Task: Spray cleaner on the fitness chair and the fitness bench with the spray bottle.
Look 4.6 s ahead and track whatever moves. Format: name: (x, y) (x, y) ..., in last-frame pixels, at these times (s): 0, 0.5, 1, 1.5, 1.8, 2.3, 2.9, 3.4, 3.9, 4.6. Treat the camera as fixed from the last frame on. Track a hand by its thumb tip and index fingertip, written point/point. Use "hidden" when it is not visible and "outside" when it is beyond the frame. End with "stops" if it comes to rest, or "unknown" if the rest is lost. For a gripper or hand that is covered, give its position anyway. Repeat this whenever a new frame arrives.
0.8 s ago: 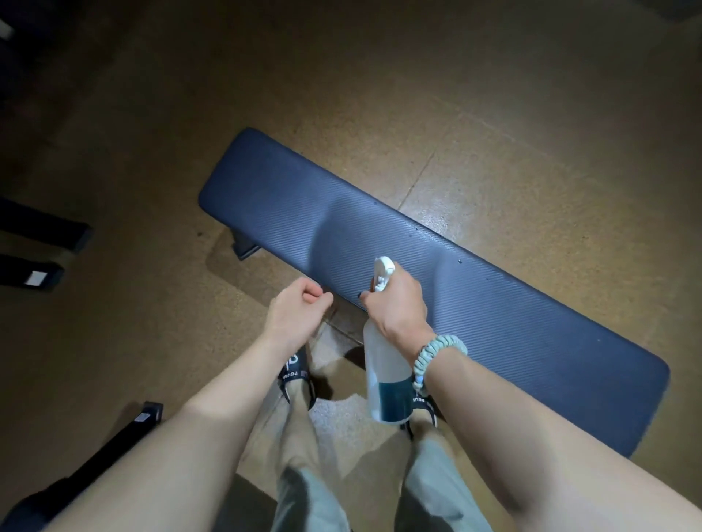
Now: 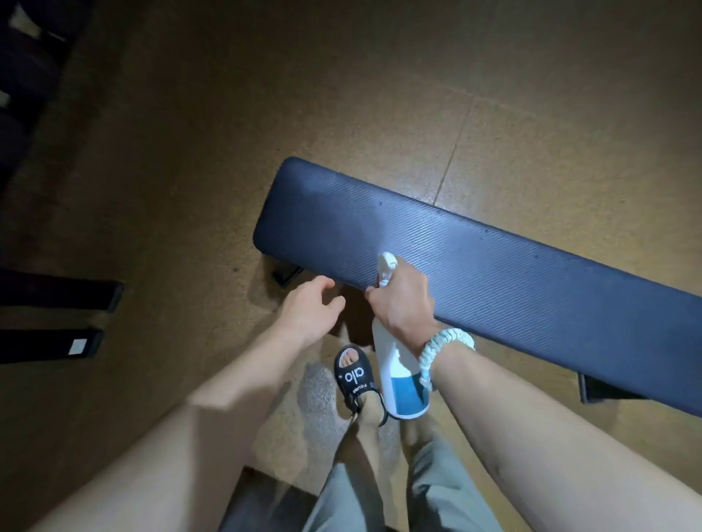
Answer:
white spray bottle with teal label: (398, 349) (367, 325) (290, 306) (314, 358) (324, 417) outside outside outside outside outside
left hand: (340, 294)/(330, 279) (308, 271)/(290, 239) (272, 274)/(271, 241) (303, 295)/(302, 273) (318, 391)/(342, 354) outside outside outside outside outside
right hand: (374, 288)/(382, 278) (348, 275)/(355, 265) (291, 270)/(298, 259) (328, 314)/(339, 312) (344, 369)/(352, 365) outside outside outside outside outside

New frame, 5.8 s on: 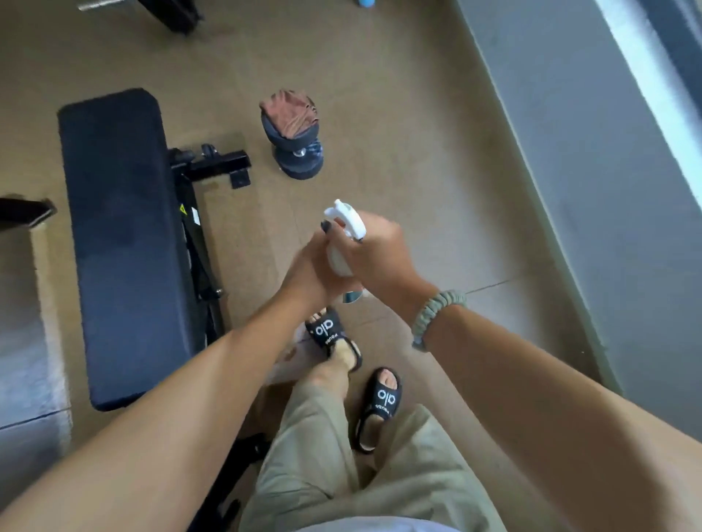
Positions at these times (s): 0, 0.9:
white spray bottle with teal label: (344, 258) (318, 174)
left hand: (362, 281)/(351, 237) (321, 181)/(315, 174)
right hand: (331, 215)/(330, 232) (314, 166)/(319, 168)

